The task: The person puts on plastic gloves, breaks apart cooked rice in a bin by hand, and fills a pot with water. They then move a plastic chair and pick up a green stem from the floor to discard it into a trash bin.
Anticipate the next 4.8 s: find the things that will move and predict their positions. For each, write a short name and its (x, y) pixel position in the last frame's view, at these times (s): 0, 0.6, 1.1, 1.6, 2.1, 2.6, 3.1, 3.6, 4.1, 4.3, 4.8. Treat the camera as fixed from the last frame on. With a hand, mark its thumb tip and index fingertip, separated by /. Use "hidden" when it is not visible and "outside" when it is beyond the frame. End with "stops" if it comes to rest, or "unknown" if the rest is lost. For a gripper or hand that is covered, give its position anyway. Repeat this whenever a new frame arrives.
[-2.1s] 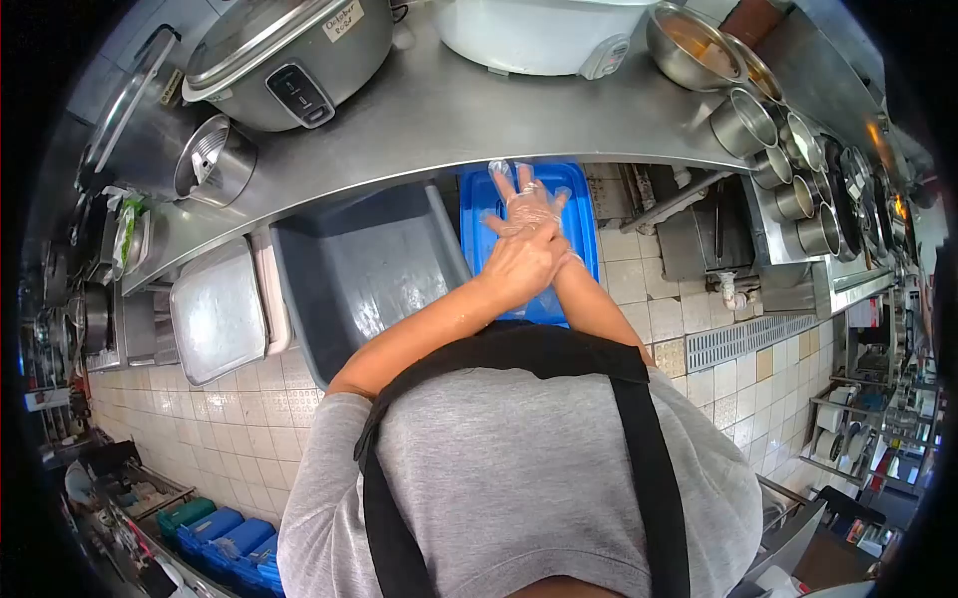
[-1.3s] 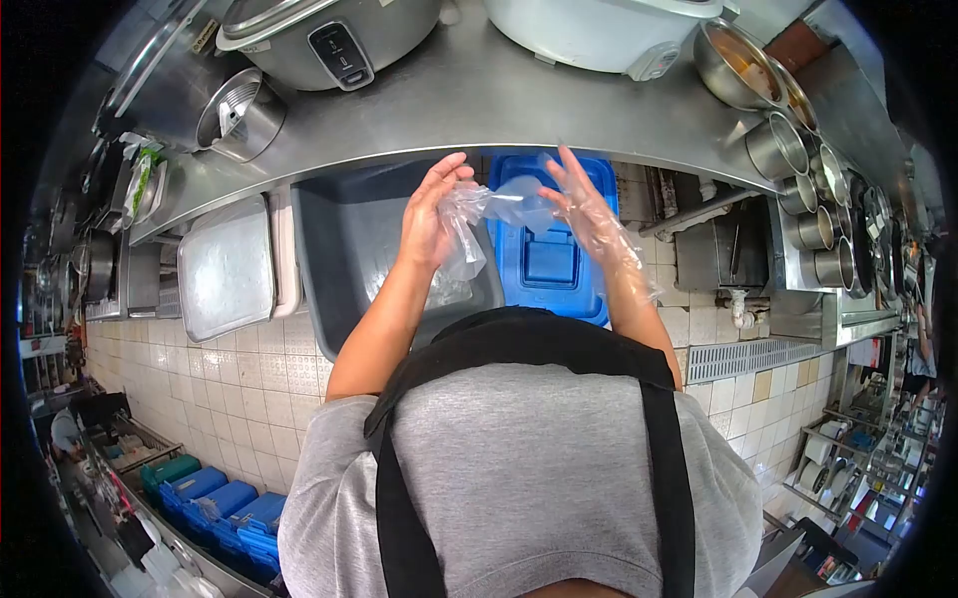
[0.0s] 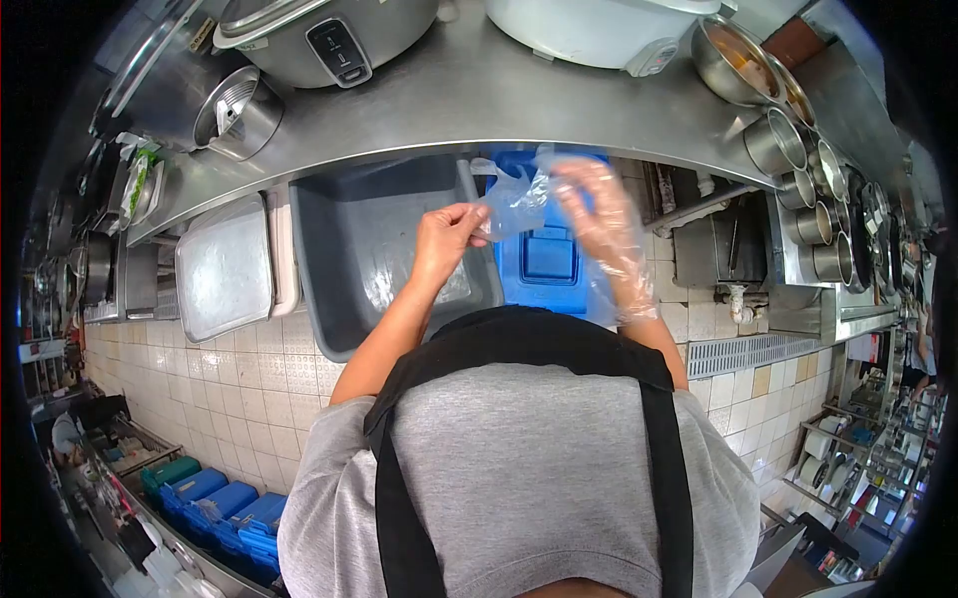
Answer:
clear plastic glove: (513, 199) (497, 216) (490, 211) (489, 218) (480, 219) (476, 222) (459, 201) (427, 186) (411, 202) (418, 213) (504, 265)
left hand: (482, 209)/(486, 212) (480, 240)/(466, 239) (482, 231)/(475, 229) (469, 224)/(452, 228) (460, 233)/(452, 228) (449, 235)/(441, 220) (469, 237)/(473, 213) (396, 176)/(425, 148) (384, 164)/(409, 134) (438, 177)/(426, 136) (486, 198)/(536, 178)
right hand: (565, 190)/(569, 163) (514, 200)/(511, 205) (487, 229)/(496, 238) (521, 209)/(523, 201) (508, 219)/(517, 211) (513, 216)/(522, 218) (472, 239)/(478, 234) (438, 262)/(445, 256) (421, 290)/(426, 284) (415, 303)/(418, 297) (460, 365)/(460, 354)

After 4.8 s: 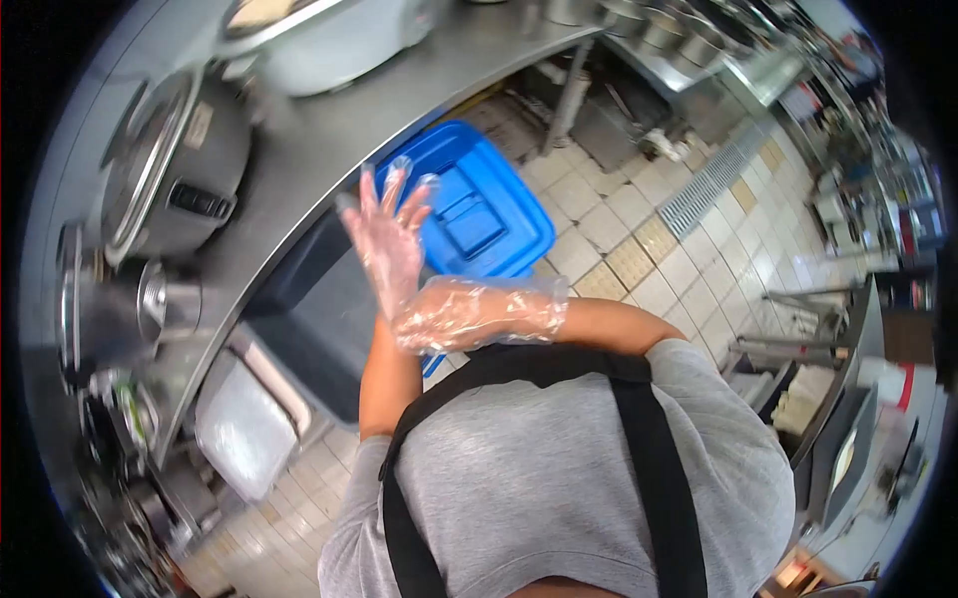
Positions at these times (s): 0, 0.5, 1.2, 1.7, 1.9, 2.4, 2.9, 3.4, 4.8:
gray plastic rice bin: (841, 456) (841, 456) (841, 456) (846, 456) (839, 453) (840, 438) (805, 336) (630, 232) (479, 221)
yellow bowl: hidden (844, 463) (844, 463) (844, 463) (846, 458) (854, 455) (836, 329) (652, 177) (413, 194)
cooked white rice: hidden (839, 454) (839, 454) (839, 454) (833, 453) (832, 440) (795, 352) (640, 272) (499, 224)
left hand: (344, 212)/(376, 172) (721, 227)/(769, 238) (839, 353)/(834, 367) (849, 431)/(846, 418) (848, 436)/(847, 418) (837, 401)/(835, 386) (769, 318)/(764, 317) (575, 323)/(536, 329) (553, 262)/(559, 269)
right hand: (414, 346)/(413, 339) (695, 310)/(667, 313) (814, 394)/(811, 391) (836, 510)/(836, 511) (833, 520)/(838, 525) (846, 510)/(843, 514) (862, 390)/(863, 389) (740, 172)/(738, 168) (438, 196)/(431, 200)

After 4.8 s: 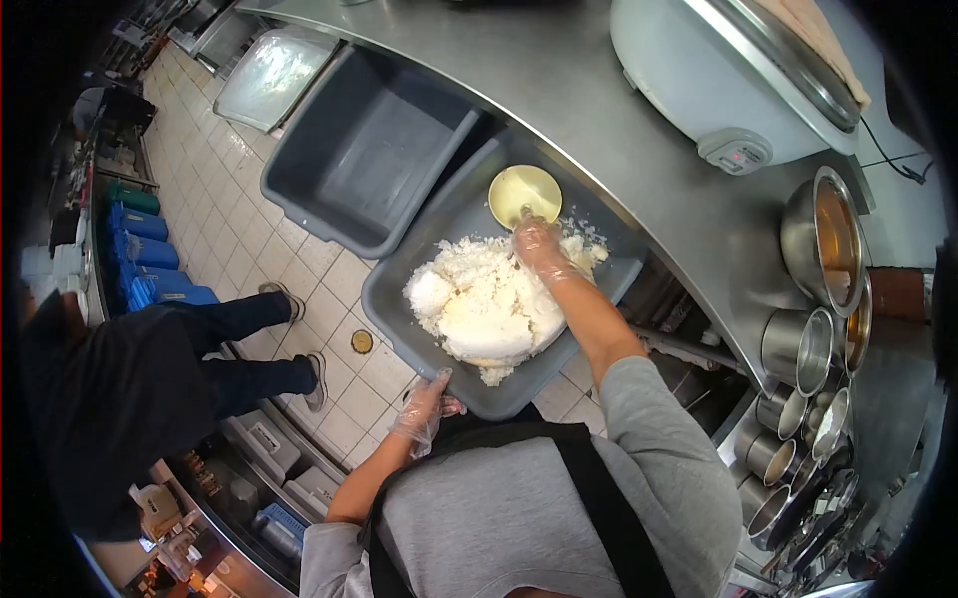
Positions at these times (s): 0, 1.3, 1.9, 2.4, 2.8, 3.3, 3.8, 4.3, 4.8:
yellow bowl: (524, 196) (573, 81) stops
cooked white rice: (491, 302) (521, 278) (533, 285) (513, 280) (514, 282) (512, 286) (503, 257) (496, 250) (499, 263)
left hand: (447, 371)/(450, 375) (486, 248)/(480, 229) (583, 210)/(567, 206) (571, 242)/(555, 230) (579, 226)/(570, 229) (533, 210)/(510, 192) (527, 180)/(520, 198) (522, 192)/(532, 185) (499, 179)/(531, 220)
right hand: (519, 225)/(516, 218) (588, 261)/(609, 256) (587, 228)/(602, 220) (538, 241)/(554, 224) (554, 240)/(573, 232) (587, 258)/(595, 258) (511, 207)/(528, 184) (526, 195)/(540, 180) (508, 226)/(564, 208)

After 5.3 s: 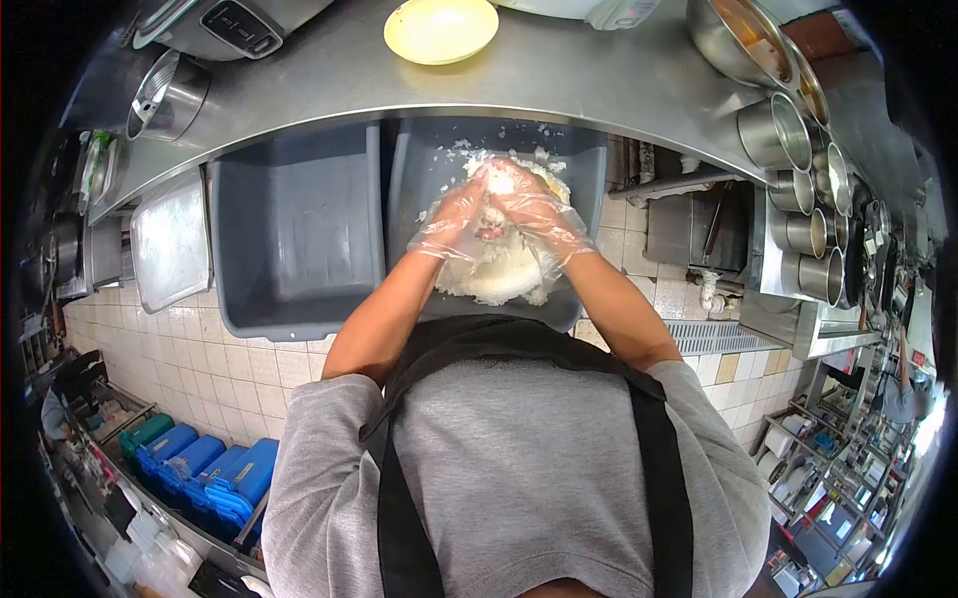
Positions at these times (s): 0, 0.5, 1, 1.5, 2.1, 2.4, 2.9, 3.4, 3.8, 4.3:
cooked white rice: (497, 232) (502, 222) (512, 212) (500, 203) (497, 197) (495, 193) (498, 195) (496, 185) (495, 194) (470, 201)
left hand: (480, 170)/(491, 176) (471, 178)/(488, 177) (489, 165)/(500, 165) (487, 174)/(482, 170) (477, 161)/(471, 157) (462, 137)/(477, 147) (493, 157)/(498, 158) (464, 132)/(466, 139) (490, 168)/(467, 146) (513, 207)/(493, 186)
right hand: (488, 193)/(486, 167) (504, 155)/(501, 159) (475, 213)/(477, 186) (498, 180)/(501, 171) (497, 155)/(502, 141) (489, 150)/(492, 133) (493, 179)/(492, 163) (502, 141)/(508, 126) (528, 130)/(517, 135) (565, 133)/(531, 127)

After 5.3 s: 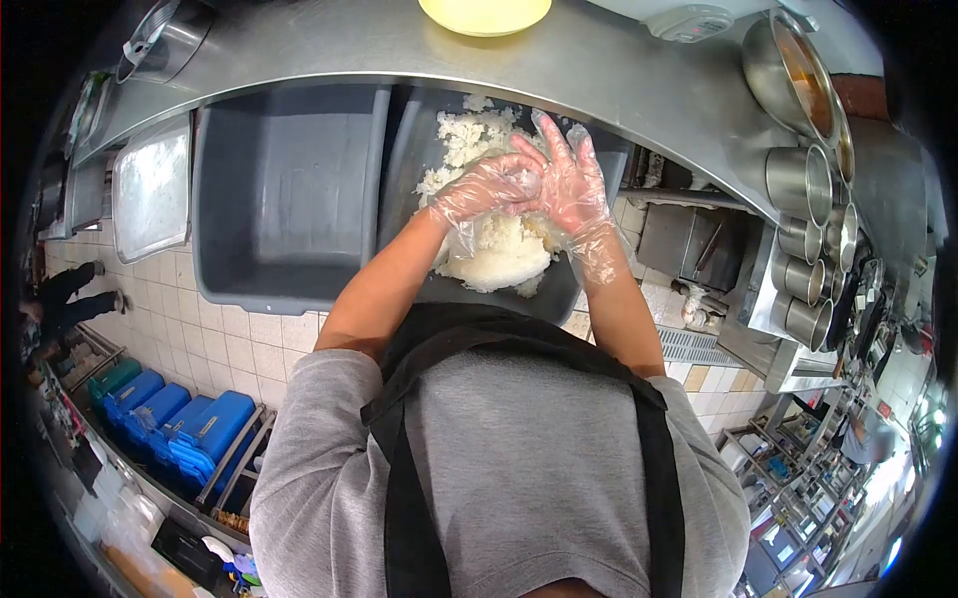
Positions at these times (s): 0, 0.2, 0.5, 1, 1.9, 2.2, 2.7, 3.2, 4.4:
clear plastic glove: hidden hidden hidden hidden hidden (576, 187) (579, 199) (576, 212) (356, 12)
left hand: (527, 195)/(539, 176) (521, 187)/(530, 169) (490, 184)/(493, 166) (508, 170)/(499, 159) (493, 149)/(486, 128) (583, 265)/(552, 256) (585, 289)/(575, 282) (495, 175)/(492, 179) outside
right hand: (591, 138)/(541, 122) (601, 142)/(539, 125) (621, 146)/(563, 125) (600, 144)/(555, 127) (619, 157)/(575, 128) (621, 153)/(580, 121) (619, 159)/(589, 131) (619, 165)/(560, 134) (598, 221)/(570, 197)

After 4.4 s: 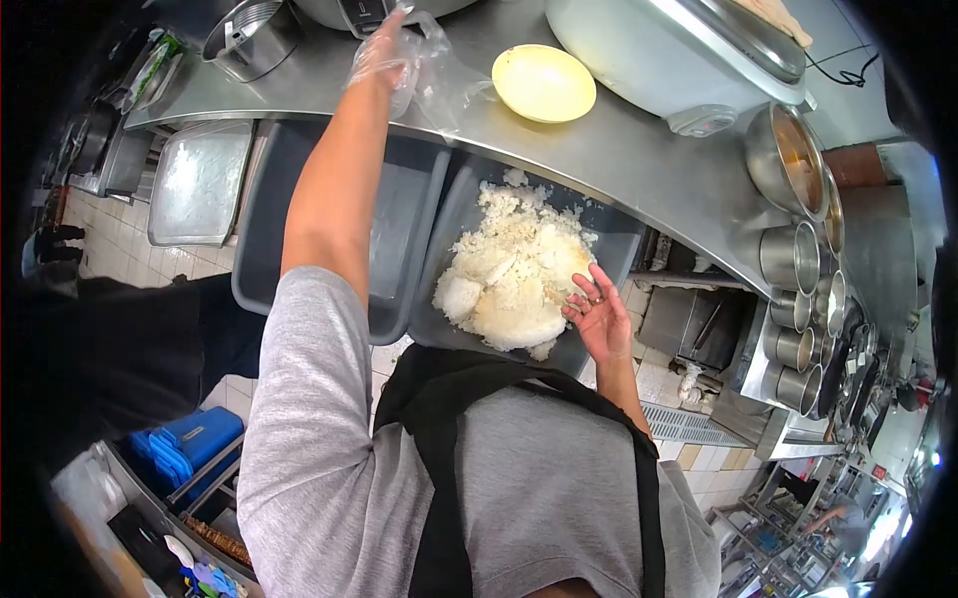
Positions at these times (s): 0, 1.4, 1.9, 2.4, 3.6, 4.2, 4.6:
left hand: (391, 16)/(410, 26) (535, 277)/(532, 274) (565, 296)/(564, 293) (523, 285)/(521, 286) (547, 300)/(562, 292) (525, 297)/(525, 289) (509, 318)/(502, 298)
right hand: (615, 289)/(593, 268) (638, 271)/(608, 240) (604, 272)/(584, 237) (618, 277)/(602, 242) (596, 268)/(575, 236) (556, 307)/(554, 244) (544, 307)/(538, 265)

